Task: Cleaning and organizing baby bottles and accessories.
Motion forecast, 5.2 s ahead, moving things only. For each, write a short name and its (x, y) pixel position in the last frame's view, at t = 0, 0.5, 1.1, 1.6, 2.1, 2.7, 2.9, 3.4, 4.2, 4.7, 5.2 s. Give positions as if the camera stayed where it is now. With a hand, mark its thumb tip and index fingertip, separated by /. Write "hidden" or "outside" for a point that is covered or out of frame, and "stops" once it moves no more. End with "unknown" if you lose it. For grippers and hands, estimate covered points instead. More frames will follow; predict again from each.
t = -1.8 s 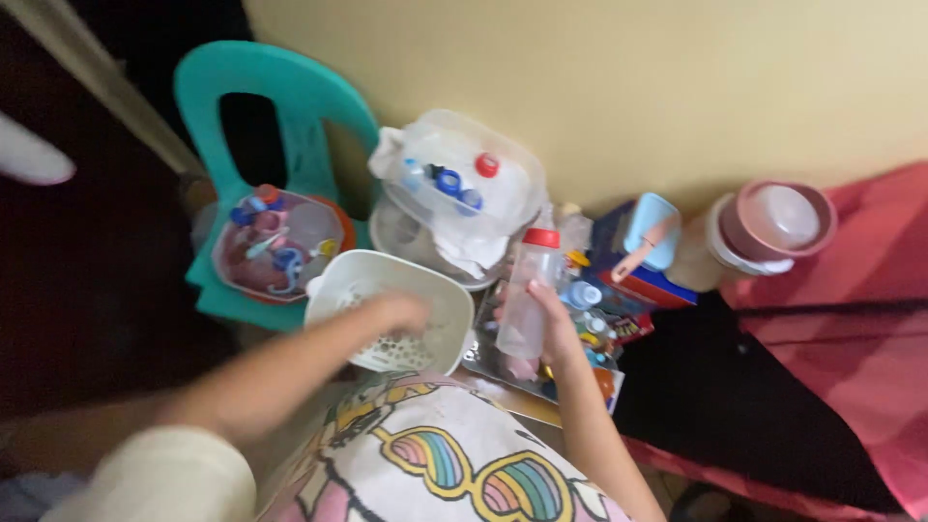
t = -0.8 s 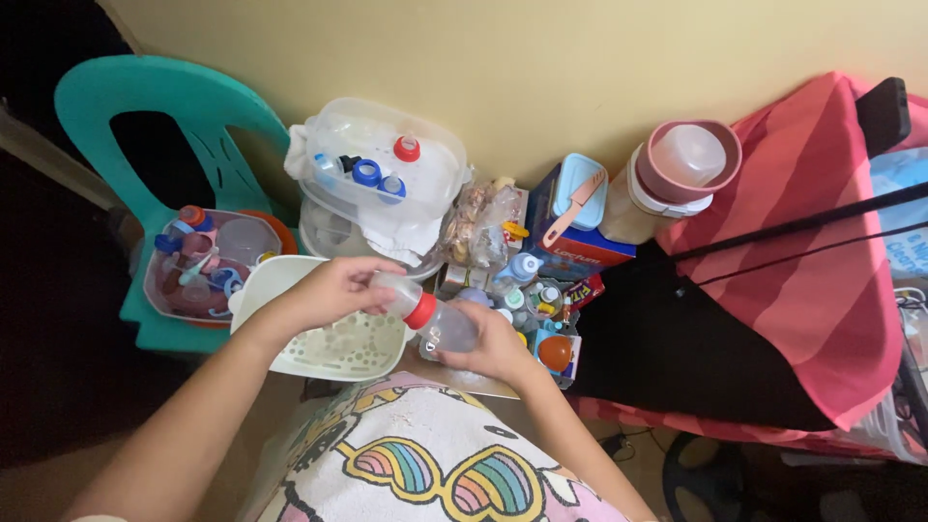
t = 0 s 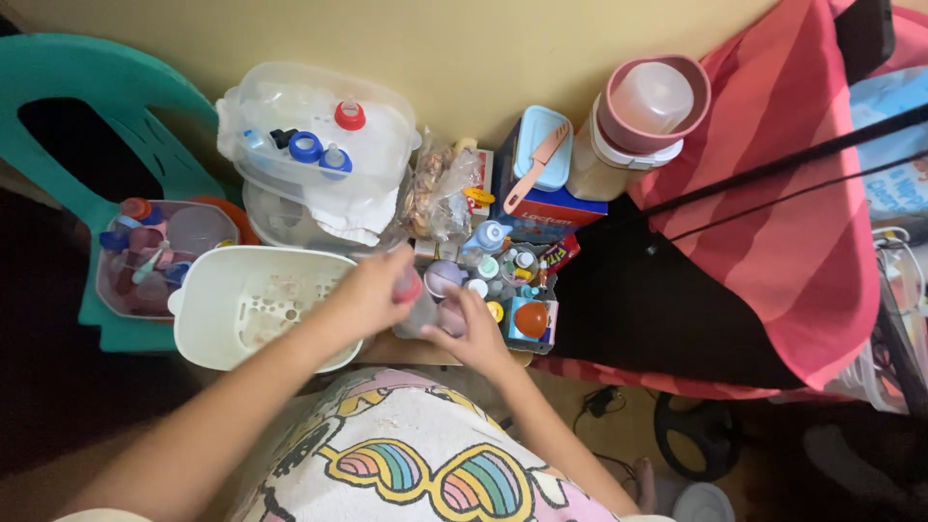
clear baby bottle with red collar: (415, 304) (425, 318) (434, 330) stops
clear bottle cap: (405, 284) hidden hidden hidden hidden hidden hidden hidden hidden hidden (446, 337)
clear baby bottle: hidden hidden hidden (345, 276) (382, 266) (363, 305) (349, 297) (396, 307) (405, 313) (415, 301) (441, 292)
blue collar with nipple: (335, 161) (335, 161) (335, 161) (335, 161) (370, 154) (298, 271) (318, 285) (350, 288) (387, 278) (385, 297) (420, 285)
clear bottle cap: hidden hidden hidden hidden hidden hidden hidden hidden hidden (348, 293) (397, 289)
left hand: (410, 307)/(410, 268) (445, 330)/(445, 320) (303, 328)/(305, 325) (339, 220)/(316, 220) (373, 196)/(378, 180) (302, 310)/(316, 258) (330, 266)/(306, 281) (356, 317)/(350, 288) (356, 301)/(347, 284) (347, 296)/(357, 280) (416, 296)/(406, 272)
right hand: (423, 332)/(443, 287) (440, 354)/(436, 338) (397, 307)/(398, 301) (317, 313)/(330, 254) (358, 293)/(382, 241) (345, 316)/(337, 296) (333, 329)/(335, 290) (383, 329)/(375, 304) (384, 319)/(386, 279) (410, 332)/(405, 281) (435, 322)/(429, 259)

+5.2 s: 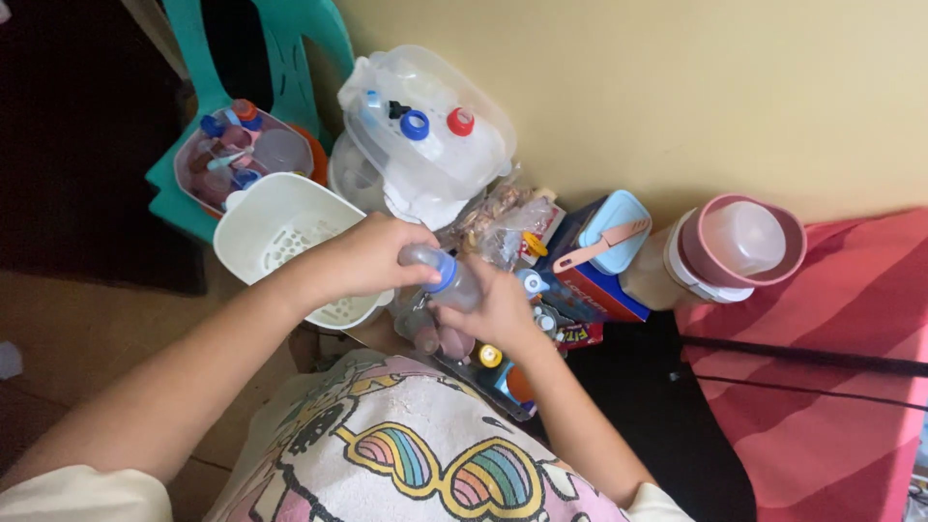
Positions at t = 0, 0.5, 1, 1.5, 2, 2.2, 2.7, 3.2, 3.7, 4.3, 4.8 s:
clear baby bottle: (457, 289) hidden hidden hidden hidden (440, 299) stops
clear baby bottle: hidden hidden hidden hidden hidden hidden hidden (401, 256) (452, 270) (415, 245) (398, 262)
red collar with nipple: (460, 122) (460, 122) (460, 122) (460, 122) (460, 122) (460, 122) (460, 122) (460, 122) (462, 123) (386, 236) (369, 244)
left hand: (434, 277)/(435, 252) (433, 302)/(431, 304) (434, 300)/(433, 304) (442, 312)/(441, 314) (446, 283)/(443, 277) (331, 245)/(330, 231) (309, 262)/(307, 226) (438, 121)/(424, 97) (463, 126)/(461, 107) (397, 222)/(383, 239) (373, 225)/(366, 221)
right hand: (437, 313)/(460, 253) (449, 345)/(457, 325) (459, 320)/(454, 287) (473, 307)/(466, 285) (465, 307)/(472, 276) (457, 281)/(460, 260) (371, 272)/(388, 227) (369, 272)/(401, 243) (422, 282)/(452, 261) (406, 270)/(421, 220) (381, 286)/(401, 241)

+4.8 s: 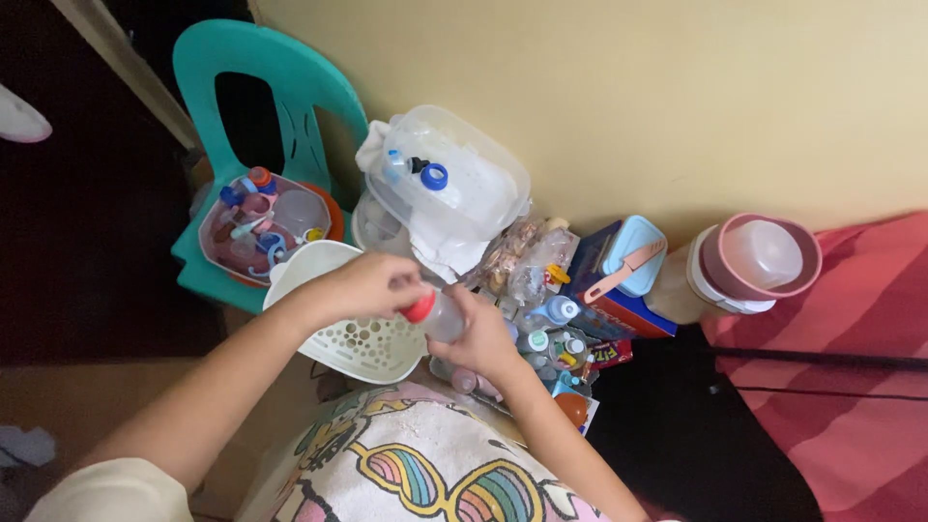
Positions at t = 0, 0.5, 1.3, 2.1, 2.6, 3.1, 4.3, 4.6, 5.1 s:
clear baby bottle: (444, 318) (488, 333) (484, 362) (532, 334) (521, 301) (576, 388) (531, 353) stops
red collar with nipple: (418, 304) (471, 308) (474, 330) (517, 318) (491, 289) (564, 363) (521, 333) stops
clear bottle cap: hidden hidden hidden (488, 313) (465, 283) (544, 351) (518, 326) stops
left hand: (423, 289)/(412, 283) (467, 321)/(472, 295) (397, 352)/(397, 333) (531, 340)/(524, 311) (509, 313)/(495, 283) (581, 388)/(551, 359) (374, 334)/(355, 314) (365, 324)/(352, 310) (414, 330)/(406, 304)
right hand: (431, 342)/(444, 297) (480, 366)/(468, 317) (474, 375)/(469, 360) (522, 358)/(535, 320) (597, 395)/(640, 361) (560, 413)/(546, 385) (449, 323)/(456, 304) (409, 303)/(404, 288) (399, 345)/(406, 326)

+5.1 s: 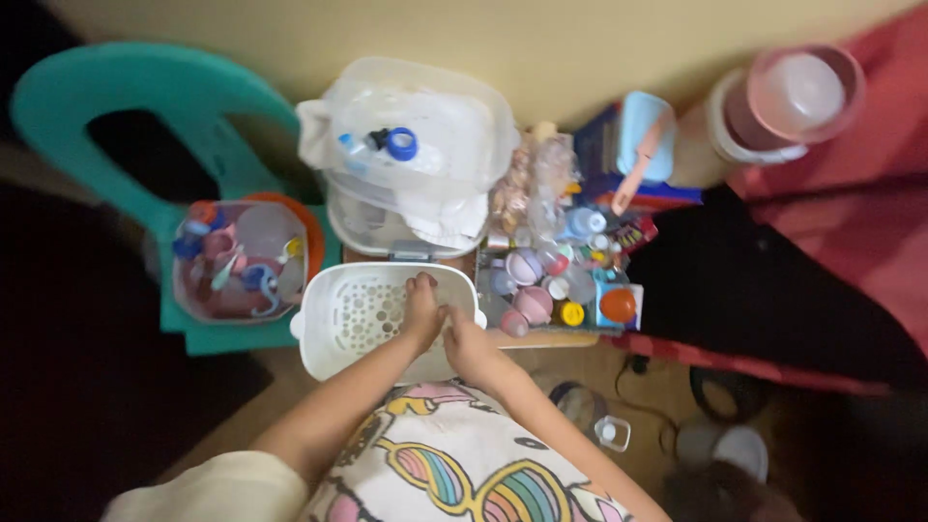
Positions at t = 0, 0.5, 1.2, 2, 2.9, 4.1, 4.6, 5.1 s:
white perforated basket: (387, 320) (387, 320) (387, 320) (387, 320) (387, 320) (387, 320) (396, 314) (394, 294)
left hand: (451, 305)/(433, 283) (403, 330)/(416, 298) (418, 96)/(386, 61) (163, 293)/(159, 292) (170, 310)/(165, 310) (249, 263)/(211, 232) (335, 308)/(325, 296) (316, 282)/(312, 272)
right hand: (449, 332)/(447, 310) (448, 326)/(443, 307) (463, 246)/(459, 230) (322, 256)/(312, 249) (275, 294)/(272, 292) (244, 296)/(262, 259) (463, 323)/(499, 302) (468, 310)/(482, 282)

